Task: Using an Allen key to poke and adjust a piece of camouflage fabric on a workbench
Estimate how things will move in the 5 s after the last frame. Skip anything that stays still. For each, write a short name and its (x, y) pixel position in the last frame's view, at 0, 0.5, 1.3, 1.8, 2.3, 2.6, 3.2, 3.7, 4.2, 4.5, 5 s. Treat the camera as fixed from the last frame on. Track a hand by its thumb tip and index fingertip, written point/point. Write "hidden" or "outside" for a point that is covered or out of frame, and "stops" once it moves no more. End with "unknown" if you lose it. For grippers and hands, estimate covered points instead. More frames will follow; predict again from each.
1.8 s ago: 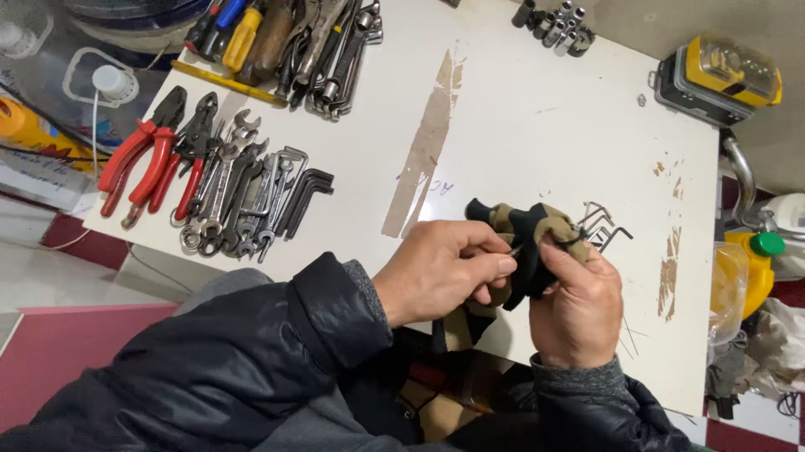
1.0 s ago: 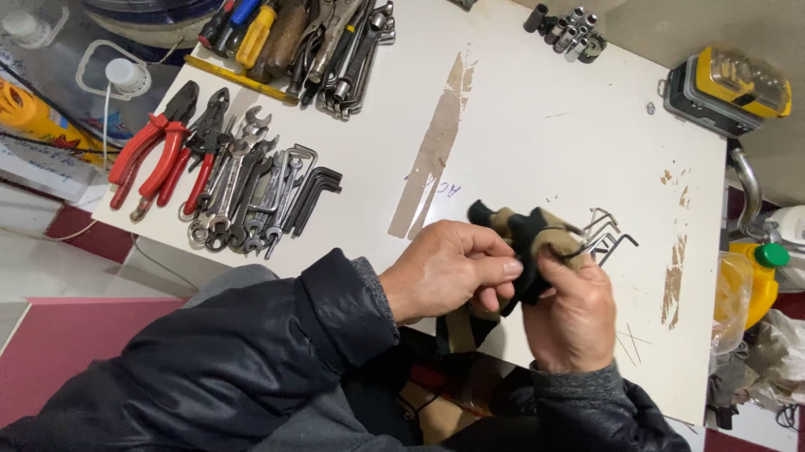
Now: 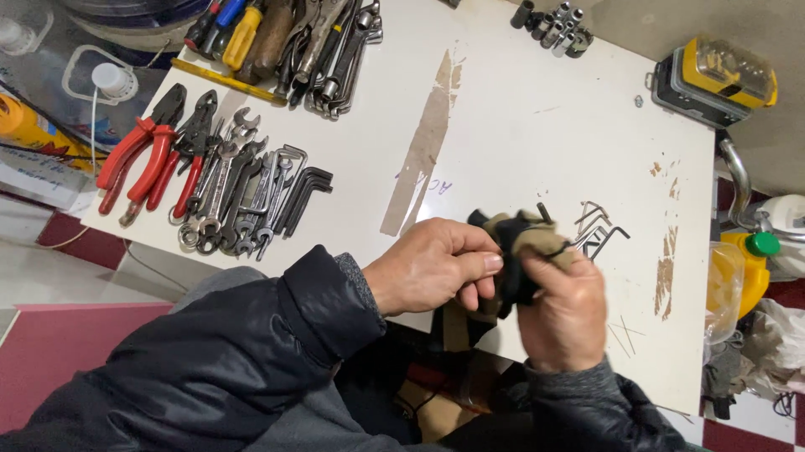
silver Allen key: (507, 251) (511, 257) (510, 255) (514, 258) (514, 258) (520, 260) (516, 253) (513, 263) (506, 249) (502, 241) (495, 227)
left hand: (496, 260)/(504, 272) (499, 265)/(503, 263) (500, 264)/(509, 274) (509, 269)/(504, 265) (506, 270)/(510, 270) (510, 270)/(518, 281) (504, 265)/(512, 267) (514, 271)/(512, 284) (495, 257)/(495, 260) (499, 248)/(503, 265) (494, 239)/(495, 246)
right hand: (515, 243)/(523, 230) (505, 249)/(514, 238) (525, 246)/(530, 234) (517, 258)/(512, 240) (525, 255)/(527, 247) (544, 239)/(551, 231) (557, 244)/(558, 236) (535, 248)/(550, 230) (528, 258)/(526, 224) (524, 257)/(532, 236) (558, 255)/(567, 233)

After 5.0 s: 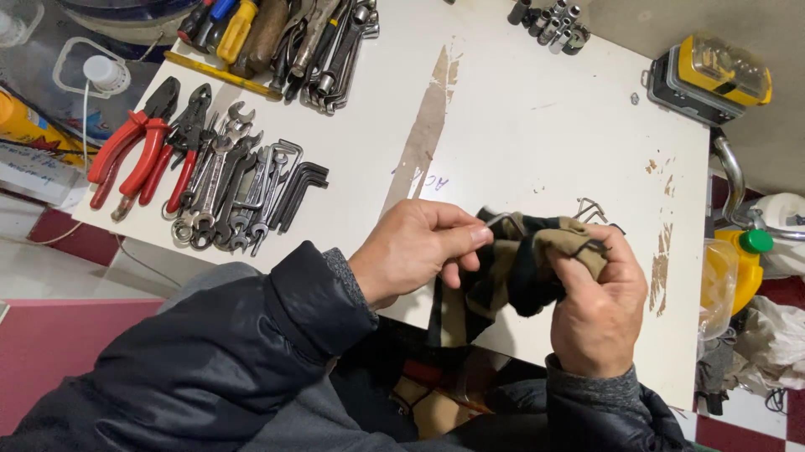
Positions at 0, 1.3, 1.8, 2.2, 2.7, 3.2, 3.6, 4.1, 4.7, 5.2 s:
silver Allen key: (491, 223) (494, 215) (496, 219) (496, 237) (500, 233) (511, 236) (511, 258) (509, 255) (508, 259) (505, 263)
left hand: (489, 235)/(490, 243) (483, 224)/(495, 227) (487, 226)/(496, 229) (488, 241)/(497, 250) (489, 240)/(498, 249) (500, 247)/(510, 244) (506, 261)/(514, 249) (503, 258)/(511, 246) (503, 260)/(515, 249) (501, 269)/(510, 266)
right hand: (553, 251)/(562, 230) (541, 243)/(538, 229) (531, 249)/(530, 237) (513, 243)/(515, 229) (518, 249)/(515, 229) (535, 260)/(528, 252) (550, 270)/(541, 265) (548, 261)/(538, 257) (558, 236)/(555, 234) (544, 253)/(537, 236)

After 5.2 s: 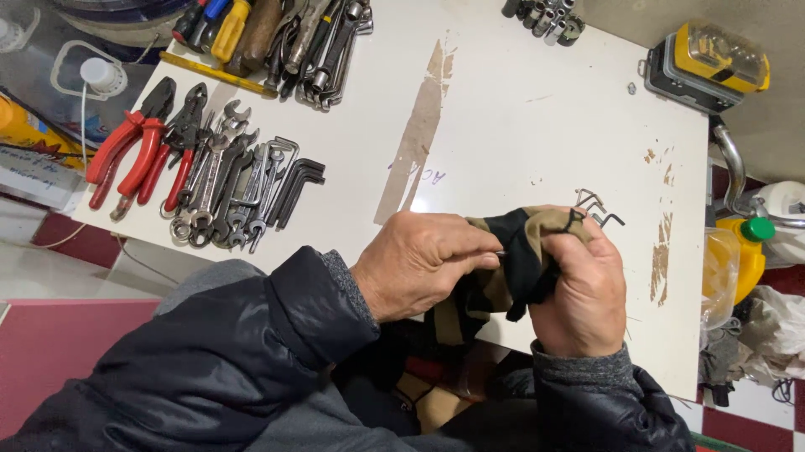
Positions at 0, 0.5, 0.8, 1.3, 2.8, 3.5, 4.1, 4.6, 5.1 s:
black and tan camouflage cloth: (516, 259) (510, 260) (507, 255) (512, 251) (505, 252) (505, 254) (501, 257) (498, 255) (507, 248)
silver Allen key: (499, 254) (493, 256) (493, 249) (493, 240) (495, 244) (498, 246) (490, 247) (481, 242) (486, 238)
left hand: (496, 259)/(505, 256) (491, 264)/(495, 259) (490, 252)/(489, 266) (486, 240)/(476, 267) (491, 244)/(463, 267) (492, 243)/(505, 238) (487, 246)/(495, 250) (481, 246)/(475, 252) (480, 252)/(473, 261)
right hand: (540, 243)/(532, 226) (531, 245)/(533, 224) (531, 240)/(541, 215) (547, 239)/(557, 206) (528, 238)/(540, 212) (534, 245)/(545, 207) (521, 254)/(531, 217) (510, 255)/(522, 219) (539, 236)/(554, 202)

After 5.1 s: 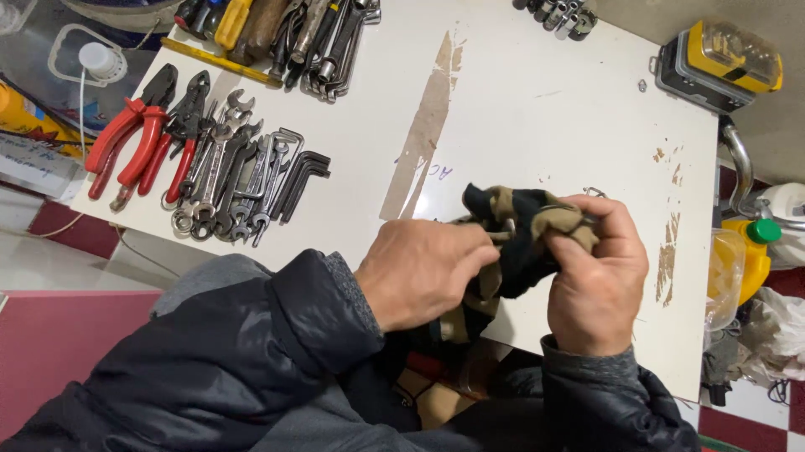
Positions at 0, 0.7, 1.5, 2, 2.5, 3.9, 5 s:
black and tan camouflage cloth: (516, 246) (507, 266) (511, 261) (510, 265) (511, 273) (515, 263) (520, 267)
silver Allen key: (496, 236) (505, 241) (512, 239) (507, 243) (505, 233) (510, 254) (499, 253)
left hand: (490, 250)/(481, 259) (493, 239)/(498, 261) (497, 248)/(502, 269) (505, 259)/(493, 286) (495, 247)/(500, 265) (501, 259)/(512, 250) unknown
right hand: (549, 234)/(565, 201) (524, 256)/(542, 226) (536, 255)/(551, 220) (532, 251)/(541, 231) (541, 269)/(554, 239) (551, 247)/(562, 216) (569, 266)/(579, 226)

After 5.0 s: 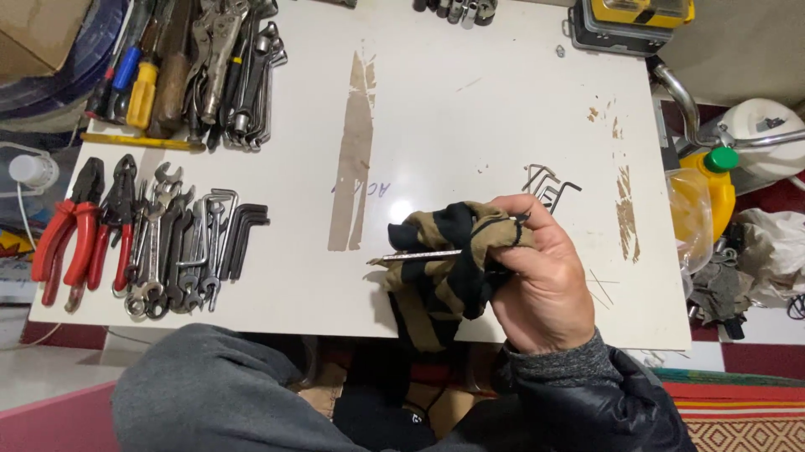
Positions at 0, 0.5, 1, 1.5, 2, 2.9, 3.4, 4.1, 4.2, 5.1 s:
right hand: (490, 253)/(490, 213) (492, 252)/(494, 209) (479, 247)/(484, 207) (478, 242)/(483, 206) (481, 245)/(483, 207) (492, 238)/(490, 194) (465, 236)/(462, 201) (461, 242)/(460, 240) (461, 237)/(458, 241) (468, 242)/(466, 252)

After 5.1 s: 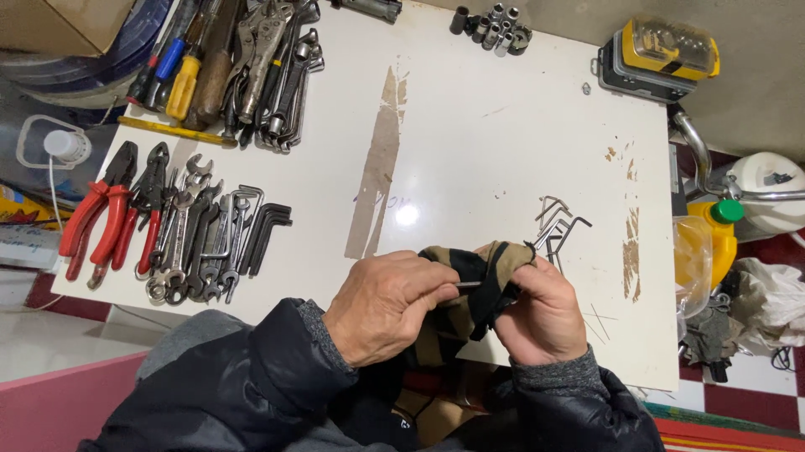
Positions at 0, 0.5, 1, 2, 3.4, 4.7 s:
black and tan camouflage cloth: (475, 289) (470, 278) (475, 281) (469, 278) (467, 285) (471, 266)
silver Allen key: (465, 285) (461, 275) (466, 284) (461, 279) (454, 247) (455, 267)
left hand: (451, 286)/(453, 290) (449, 276)/(445, 288) (455, 286)/(448, 294) (450, 278)/(440, 290) (443, 264)/(459, 249) (451, 277)/(446, 278)
right hand: (501, 276)/(499, 286) (495, 283)/(492, 272) (490, 278)/(503, 271) (490, 280)/(486, 240) (509, 265)/(491, 237) (480, 266)/(485, 240)

